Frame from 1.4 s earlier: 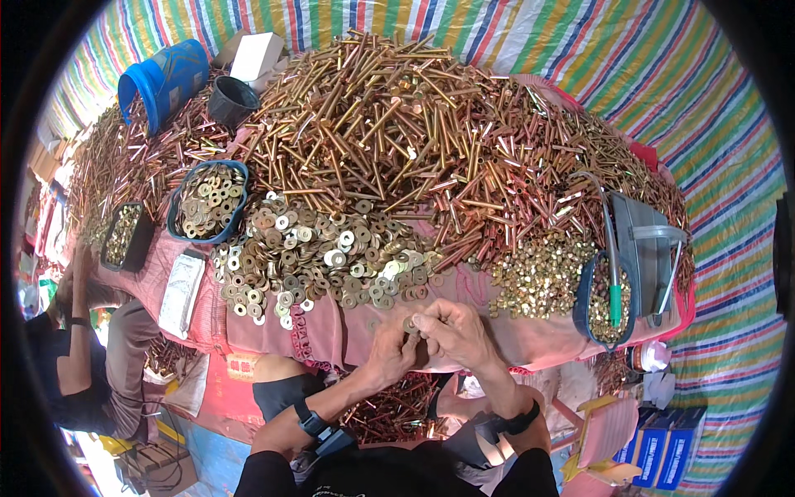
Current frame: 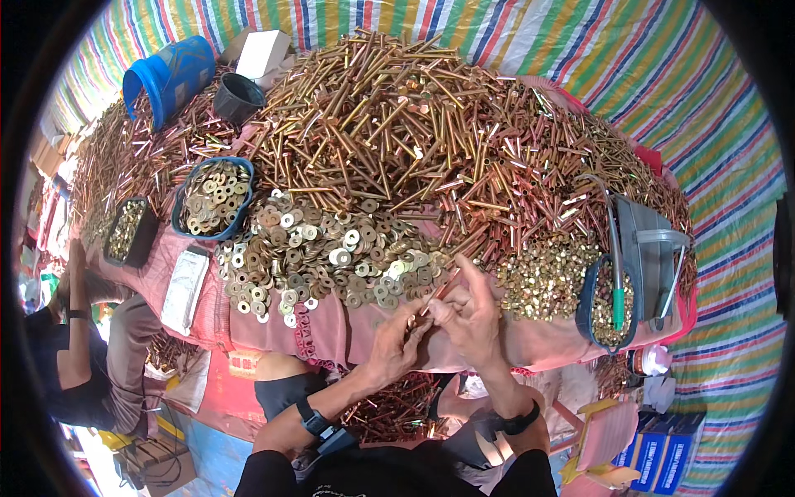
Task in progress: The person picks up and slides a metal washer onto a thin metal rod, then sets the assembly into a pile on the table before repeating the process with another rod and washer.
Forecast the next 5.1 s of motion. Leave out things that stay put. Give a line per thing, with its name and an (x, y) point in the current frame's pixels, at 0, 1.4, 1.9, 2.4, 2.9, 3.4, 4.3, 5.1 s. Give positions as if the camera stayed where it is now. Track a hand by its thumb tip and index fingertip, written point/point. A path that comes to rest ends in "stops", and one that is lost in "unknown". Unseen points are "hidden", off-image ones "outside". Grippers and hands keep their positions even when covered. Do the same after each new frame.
thin metal bolt: (416, 319) (404, 325) (407, 326) (410, 330) (412, 333) (414, 335) hidden hidden
small brass hex nut: hidden (496, 305) (458, 303) (413, 321) (414, 325) (424, 326) hidden hidden
left hand: (425, 325)/(427, 300) (416, 326)/(417, 315) (420, 326)/(421, 311) (418, 331)/(418, 315) (418, 332)/(419, 322) (426, 337)/(424, 325) (382, 342)/(375, 341) (299, 312)/(289, 299)
right hand: (435, 301)/(455, 260) (493, 309)/(498, 303) (458, 305)/(457, 295) (419, 324)/(417, 309) (410, 333)/(417, 308) (419, 328)/(430, 320) (407, 288)/(412, 270) (414, 269)/(422, 266)

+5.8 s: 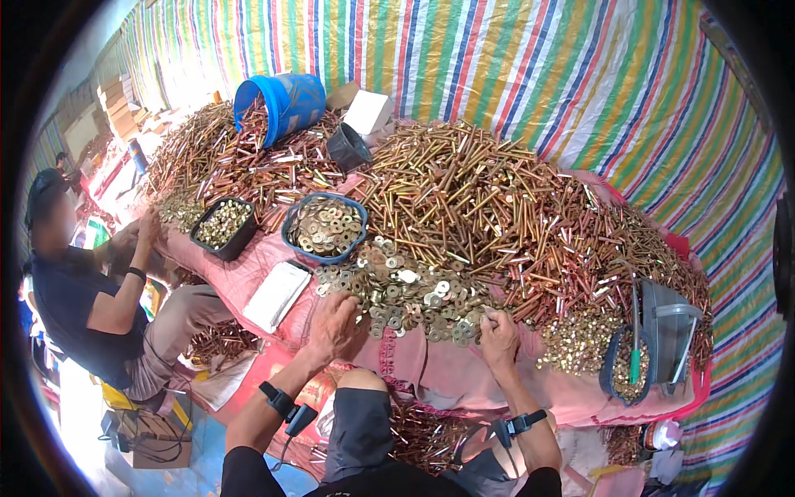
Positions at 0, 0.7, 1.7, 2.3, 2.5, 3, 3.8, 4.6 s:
right hand: (483, 318)/(491, 314) (430, 266)/(438, 229) (435, 259)/(440, 230) (442, 261)/(437, 234) (446, 255)/(438, 236) (441, 260)/(434, 244) (433, 265)/(430, 255) (445, 280)/(441, 266)

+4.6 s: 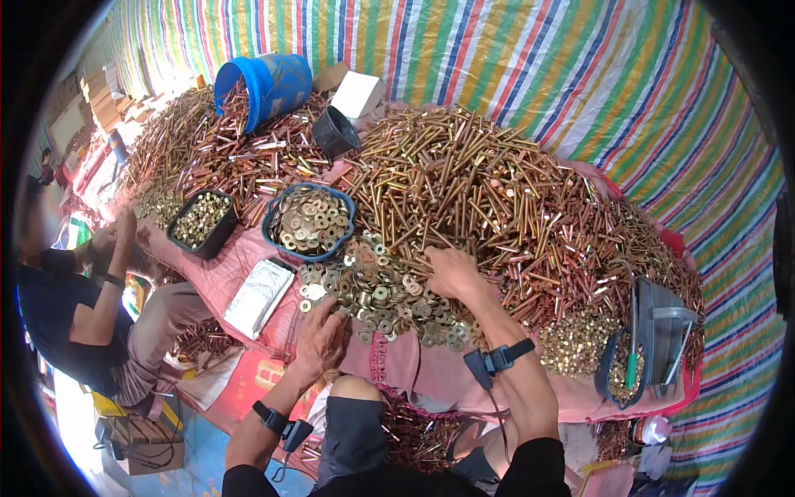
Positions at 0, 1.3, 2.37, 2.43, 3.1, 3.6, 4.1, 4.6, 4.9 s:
bunch of long brass bolts: hidden (470, 336) (486, 342) (486, 343) (486, 342) (486, 343) (531, 320) (484, 330) (519, 327)
left hand: (344, 325)/(344, 314) (465, 341)/(450, 313) (465, 368)/(467, 354) (466, 368)/(466, 355) (470, 366)/(465, 361) (470, 366)/(465, 360) (472, 367)/(465, 358) (475, 371)/(468, 354) (475, 358)/(467, 349)
right hand: (439, 278)/(434, 262) (491, 330)/(481, 321) (507, 353)/(511, 327) (509, 350)/(512, 327) (502, 339)/(504, 333) (497, 348)/(490, 333) (526, 314)/(520, 317) (479, 341)/(486, 345) (510, 329)/(509, 334)

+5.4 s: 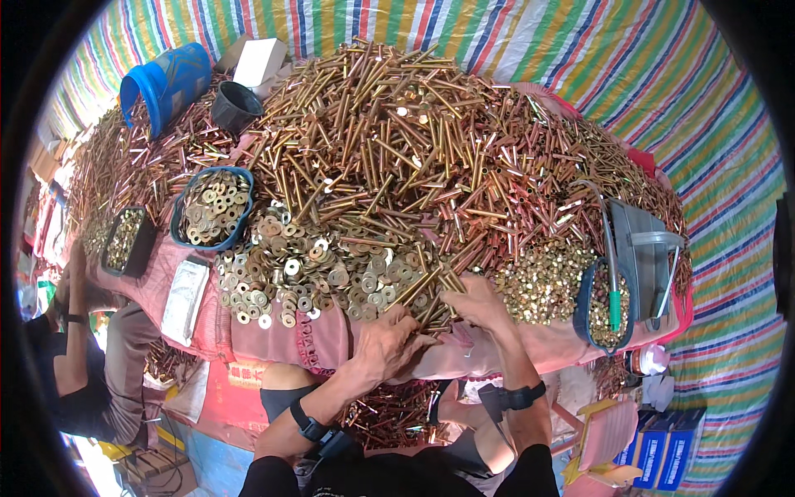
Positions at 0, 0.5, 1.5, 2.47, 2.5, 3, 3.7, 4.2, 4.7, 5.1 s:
bunch of long brass bolts: (452, 286) (397, 302) (345, 299) (358, 294) (359, 294) (358, 296) (361, 300) (360, 301) (365, 303) (369, 308)
left hand: (425, 342)/(415, 328) (413, 312)/(415, 295) (336, 276)/(345, 278) (364, 284)/(357, 264) (363, 284)/(357, 264) (360, 281)/(356, 268) (359, 277)/(363, 278) (354, 276)/(362, 282) (362, 279)/(368, 286) (370, 283)/(377, 285)
right hand: (445, 295)/(456, 304) (401, 323)/(401, 302) (416, 257)/(420, 233) (462, 329)/(454, 319) (464, 336)/(455, 326) (442, 351)/(429, 340) (474, 285)/(473, 282) (428, 339)/(430, 320) (430, 302)/(448, 300) (434, 300)/(449, 291)

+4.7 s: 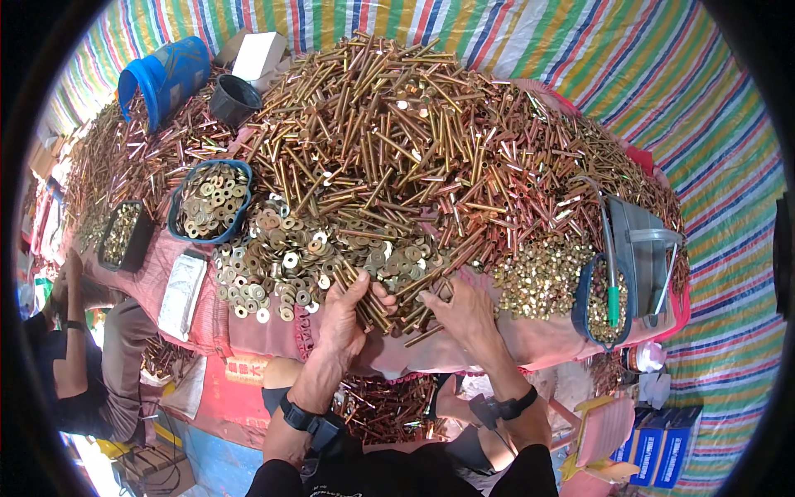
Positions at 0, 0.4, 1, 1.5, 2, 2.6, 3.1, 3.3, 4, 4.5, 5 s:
bunch of long brass bolts: (364, 297) (368, 302) (382, 308) (378, 306) (359, 303) (329, 296) (394, 322) (394, 316) (407, 324) (404, 329) (401, 327)
flat metal washer: hidden hidden hidden hidden hidden hidden hidden hidden hidden (456, 282) (430, 317)
left hand: (361, 272)/(367, 280) (369, 276)/(376, 278) (388, 286)/(389, 285) (382, 287)/(384, 278) (359, 285)/(363, 282) (321, 273)/(330, 277) (409, 315)/(405, 314) (414, 314)/(412, 311) (428, 328)/(420, 319) stops
right hand: (429, 296)/(447, 294) (433, 294)/(448, 285) (459, 285)/(457, 280) (391, 273)/(388, 259) (413, 273)/(396, 257) (428, 335)/(434, 328) (411, 302)/(414, 295) (411, 295)/(413, 286) (451, 291)/(452, 276) (463, 284)/(461, 284) (439, 315)/(439, 323)

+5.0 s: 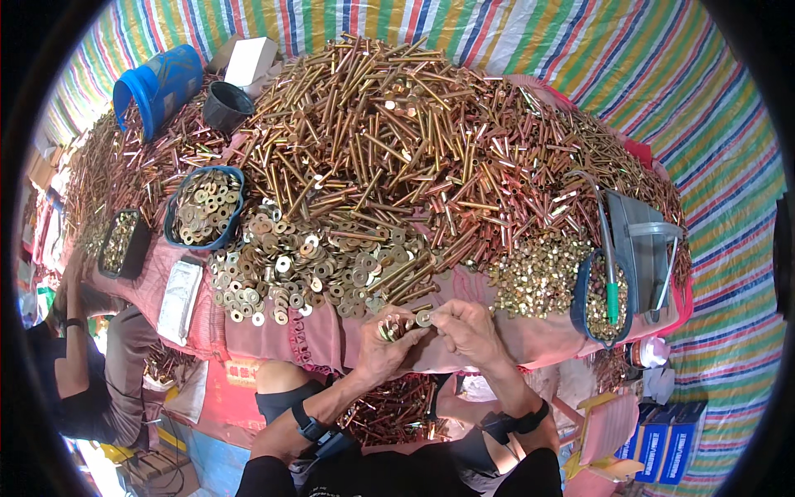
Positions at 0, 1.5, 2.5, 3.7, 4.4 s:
small brass hex nut: hidden hidden (492, 280) (430, 316) (432, 322)
right hand: (433, 316)/(433, 324) (437, 307)/(447, 290) (491, 288)/(490, 281) (428, 324)/(429, 305) (415, 332)/(432, 315)

